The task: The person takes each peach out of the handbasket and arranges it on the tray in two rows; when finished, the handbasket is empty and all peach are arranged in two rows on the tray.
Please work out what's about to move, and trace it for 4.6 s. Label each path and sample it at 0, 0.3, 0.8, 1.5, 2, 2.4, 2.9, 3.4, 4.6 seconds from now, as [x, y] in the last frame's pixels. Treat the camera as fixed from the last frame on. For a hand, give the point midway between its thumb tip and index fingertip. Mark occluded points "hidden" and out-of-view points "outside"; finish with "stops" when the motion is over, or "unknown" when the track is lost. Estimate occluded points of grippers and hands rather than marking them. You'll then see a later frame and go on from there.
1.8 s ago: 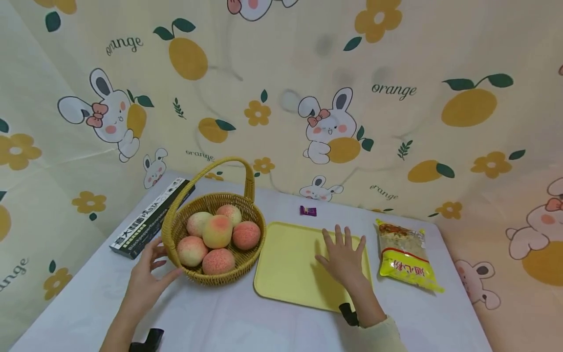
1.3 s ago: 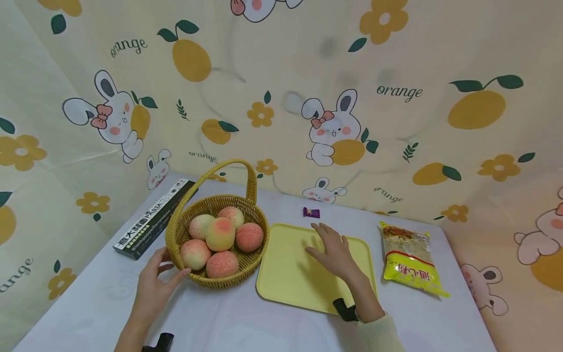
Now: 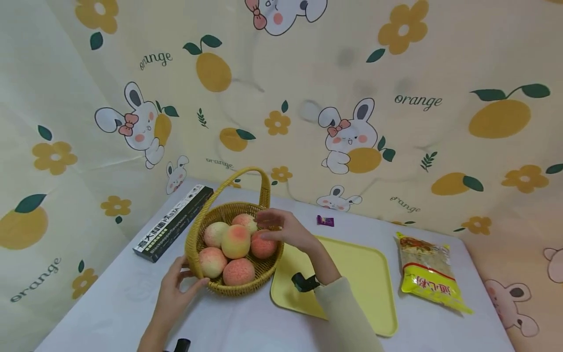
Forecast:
yellow peach with pink blush: [236, 242] [236, 242] [233, 242] [236, 239] [282, 221] [299, 235] [297, 241] stops
right hand: [262, 226] [242, 224] [233, 232] [235, 236] [282, 216] [301, 229] [297, 236] [296, 235] [241, 216]

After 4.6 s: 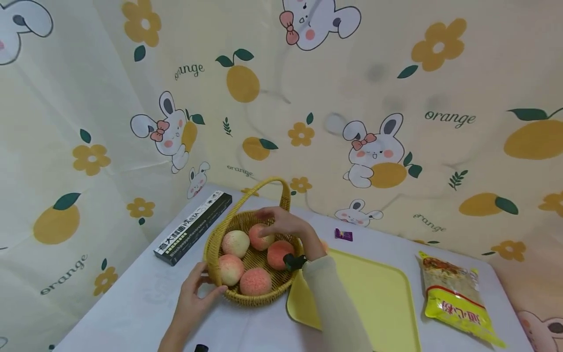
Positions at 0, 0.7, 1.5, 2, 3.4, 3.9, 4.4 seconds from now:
pink peach: [261, 237] [261, 237] [260, 233] [269, 230] [352, 257] [352, 260] [353, 263]
right hand: [261, 224] [255, 228] [257, 230] [269, 225] [355, 253] [355, 256] [355, 258]

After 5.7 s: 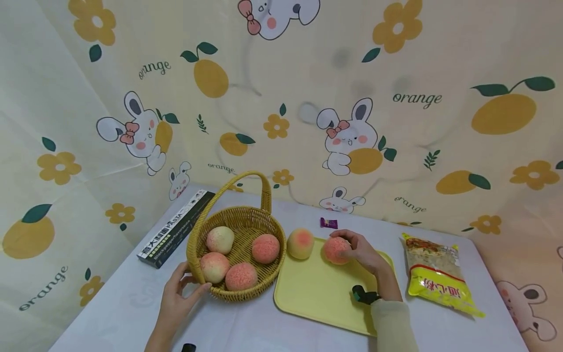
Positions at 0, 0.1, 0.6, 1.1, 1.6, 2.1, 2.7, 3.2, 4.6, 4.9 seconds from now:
cream and pink peach: [220, 241] [220, 241] [220, 241] [220, 241] [220, 241] [220, 241] [219, 240] [219, 241] [220, 234] [233, 224]
right hand: [339, 245] [340, 245] [333, 231] [302, 223] [259, 221] [231, 225] [221, 228] [216, 234] [221, 228] [236, 218]

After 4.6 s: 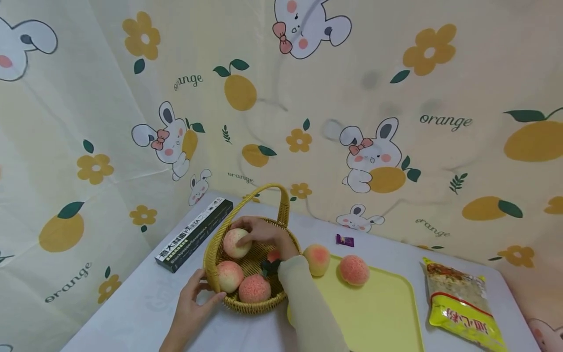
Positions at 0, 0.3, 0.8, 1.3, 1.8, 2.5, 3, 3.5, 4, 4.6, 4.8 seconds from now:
cream and pink peach: [237, 242] [250, 233] [308, 233] [370, 252] [393, 271] [393, 281] [393, 283] stops
right hand: [238, 237] [254, 227] [313, 227] [377, 245] [400, 267] [399, 277] [398, 277] [400, 277] stops

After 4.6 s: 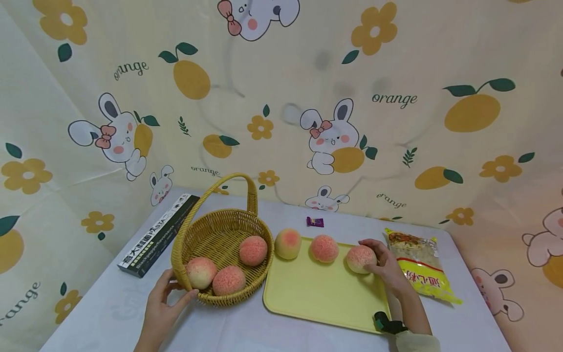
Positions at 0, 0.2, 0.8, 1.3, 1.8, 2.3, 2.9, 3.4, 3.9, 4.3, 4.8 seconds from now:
right hand: [368, 252] [368, 252] [370, 250] [367, 241] [334, 228] [282, 223] [224, 233] [201, 256] [201, 265] stops

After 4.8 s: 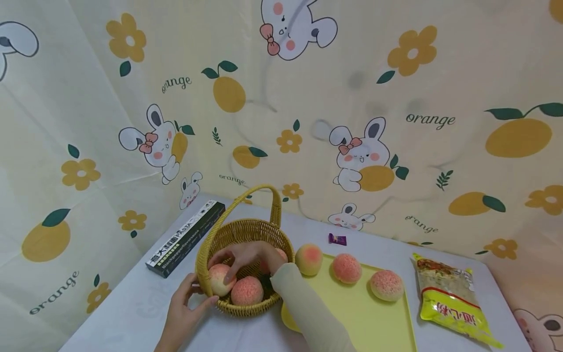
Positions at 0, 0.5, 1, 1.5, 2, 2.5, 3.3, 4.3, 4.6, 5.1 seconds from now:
cream and pink peach: [220, 280] [223, 271] [229, 261] [241, 254] [267, 253] [293, 263] [305, 287] [302, 306] stops
right hand: [223, 275] [226, 266] [232, 256] [246, 249] [273, 249] [301, 259] [312, 284] [307, 302] stops

